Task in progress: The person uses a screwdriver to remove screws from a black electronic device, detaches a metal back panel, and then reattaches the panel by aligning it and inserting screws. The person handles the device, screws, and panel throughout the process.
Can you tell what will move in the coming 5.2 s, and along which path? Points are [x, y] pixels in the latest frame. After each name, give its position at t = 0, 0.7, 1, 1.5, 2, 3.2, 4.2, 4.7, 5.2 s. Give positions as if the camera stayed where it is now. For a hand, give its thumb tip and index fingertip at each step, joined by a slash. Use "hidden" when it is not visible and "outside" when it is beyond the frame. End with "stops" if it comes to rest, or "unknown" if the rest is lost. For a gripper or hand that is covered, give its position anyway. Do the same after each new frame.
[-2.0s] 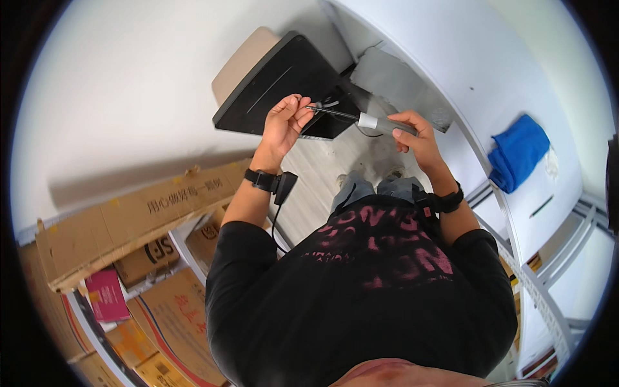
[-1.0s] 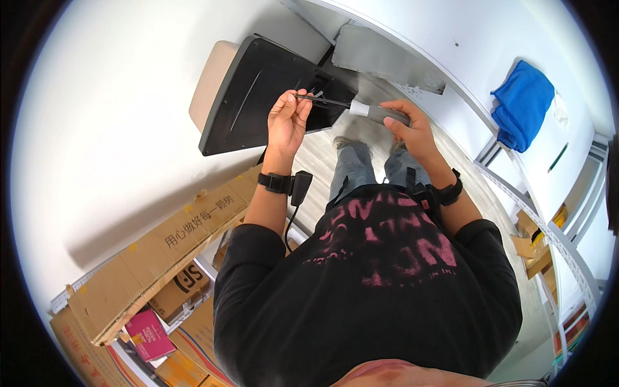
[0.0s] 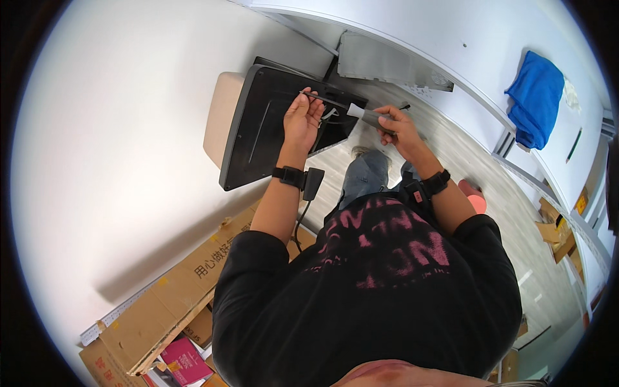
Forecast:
gray and white screwdriver: [357, 111] [354, 101] [344, 103] [339, 102] [338, 100] stops
left hand: [303, 95]/[309, 89] [286, 78]/[285, 79] stops
right hand: [380, 117]/[375, 114] [373, 108]/[370, 105] [362, 110]/[360, 107] [355, 112]/[355, 107] [354, 109]/[362, 109] [354, 105]/[367, 97] [355, 106]/[368, 96] stops

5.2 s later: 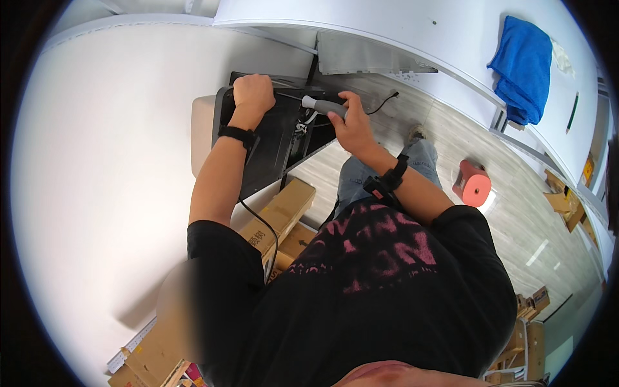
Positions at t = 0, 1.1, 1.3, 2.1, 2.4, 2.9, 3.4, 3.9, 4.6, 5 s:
gray and white screwdriver: [309, 103] [309, 103] [307, 106] [320, 106] [368, 108] [469, 123] [483, 125] [396, 129] [342, 155] [376, 142]
small dark screw: [434, 22] [434, 22] [434, 22] [434, 22] [434, 22] [434, 22] [425, 25] [335, 121] [289, 167] [331, 149]
left hand: [263, 93]/[260, 93] [264, 93]/[261, 93] [262, 93]/[261, 93] [261, 92]/[259, 92] [264, 90]/[260, 89] [402, 32]/[399, 21] [425, 27]/[423, 25] [326, 114]/[333, 114] [287, 166]/[290, 164] [327, 148]/[331, 147]
right hand: [330, 113]/[344, 94] [326, 113]/[339, 109] [324, 119]/[339, 114] [342, 109]/[347, 131] [392, 121]/[396, 132] [482, 153]/[483, 146] [495, 155]/[498, 149] [424, 142]/[425, 130] [368, 155]/[371, 147] [397, 147]/[398, 135]

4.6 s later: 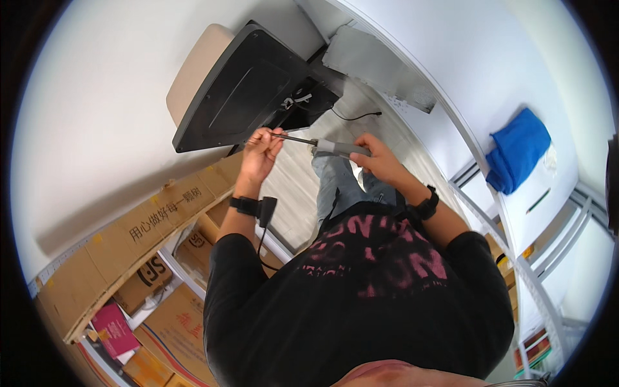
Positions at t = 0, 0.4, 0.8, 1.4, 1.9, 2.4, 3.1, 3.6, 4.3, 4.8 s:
gray and white screwdriver: [326, 145] [358, 147] [354, 152] [302, 179] [295, 177] [294, 173] [296, 173] [292, 175] [292, 173] [284, 165]
small dark screw: [270, 134] [313, 135] [315, 142] [271, 169] [260, 166] [259, 161] [263, 163] [259, 168] [257, 162] [253, 142]
left hand: [266, 132]/[270, 131] [308, 132]/[312, 132] [314, 139]/[317, 142] [273, 165]/[276, 168] [250, 165]/[255, 166] [256, 161]/[261, 160] [262, 160]/[265, 163] [259, 163]/[261, 167] [255, 158]/[258, 162] [251, 142]/[258, 140]
right hand: [351, 156]/[355, 150] [376, 160]/[380, 150] [374, 165]/[377, 153] [320, 190]/[320, 179] [308, 189]/[314, 177] [308, 185]/[314, 174] [313, 185]/[313, 173] [309, 185]/[308, 175] [306, 186]/[310, 174] [293, 183]/[302, 172]

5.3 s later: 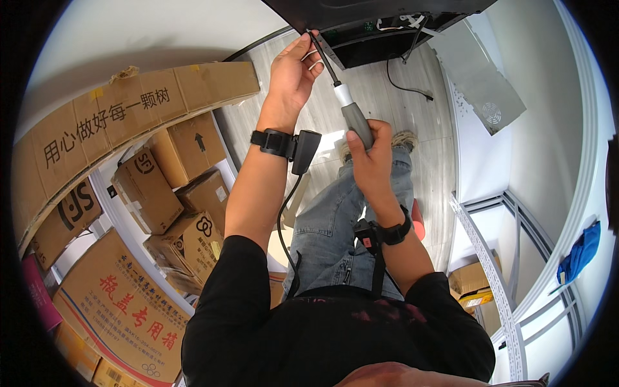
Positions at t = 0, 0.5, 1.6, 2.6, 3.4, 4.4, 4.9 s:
gray and white screwdriver: [343, 95] [341, 94] [331, 92] stops
left hand: [304, 35]/[317, 35] [298, 30]/[287, 15] stops
right hand: [349, 132]/[365, 124] [345, 132]/[365, 124] [346, 123]/[351, 118] [350, 119]/[341, 125] [348, 119]/[342, 123] [355, 115]/[333, 125] [352, 109]/[332, 121]

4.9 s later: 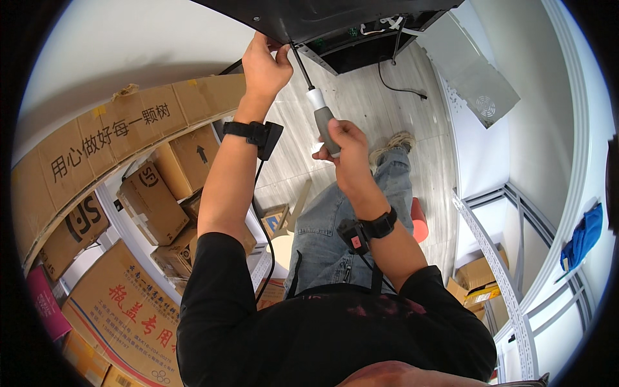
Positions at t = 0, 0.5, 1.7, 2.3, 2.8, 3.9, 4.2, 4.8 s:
gray and white screwdriver: [316, 99] [315, 100] [312, 94] [299, 97] [297, 98] [305, 94] [308, 96] [359, 116]
left hand: [284, 46]/[275, 29] [285, 46]/[277, 33] [274, 16]/[252, 5] stops
right hand: [339, 113]/[322, 127] [340, 109]/[312, 127] [321, 131]/[325, 116] [310, 130]/[310, 120] [322, 119]/[302, 125] [344, 120]/[303, 126] [345, 120]/[316, 128] [379, 141]/[370, 133]

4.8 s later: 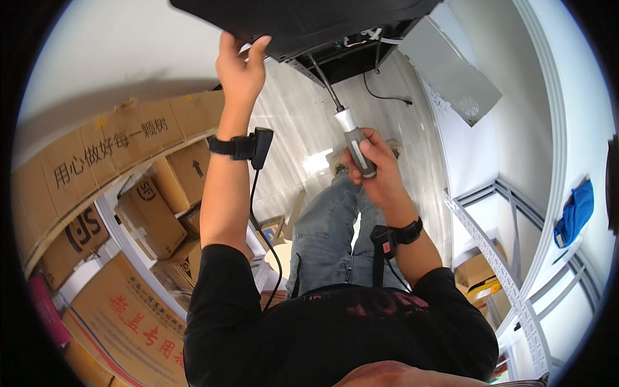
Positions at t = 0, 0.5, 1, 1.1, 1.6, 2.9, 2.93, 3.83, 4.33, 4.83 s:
gray and white screwdriver: [345, 120] [411, 134] [414, 106] [418, 105] [436, 101] [426, 103] [424, 102] [409, 106] [424, 101] [425, 107]
small dark screw: hidden hidden hidden hidden hidden hidden hidden [317, 103] [374, 85] [391, 78]
left hand: [268, 36]/[248, 24] [298, 86]/[288, 76] [357, 47]/[349, 31] [365, 42]/[358, 28] [393, 33]/[386, 23] [330, 89]/[329, 86] [325, 91]/[324, 88] [318, 104]/[319, 103] [370, 85]/[374, 84] [385, 74]/[389, 76]
right hand: [365, 140]/[356, 135] [417, 150]/[415, 146] [419, 124]/[416, 121] [423, 122]/[420, 120] [441, 119]/[439, 115] [434, 112]/[432, 109] [433, 112]/[431, 108] [416, 113]/[416, 111] [432, 114]/[432, 103] [432, 122]/[435, 111]

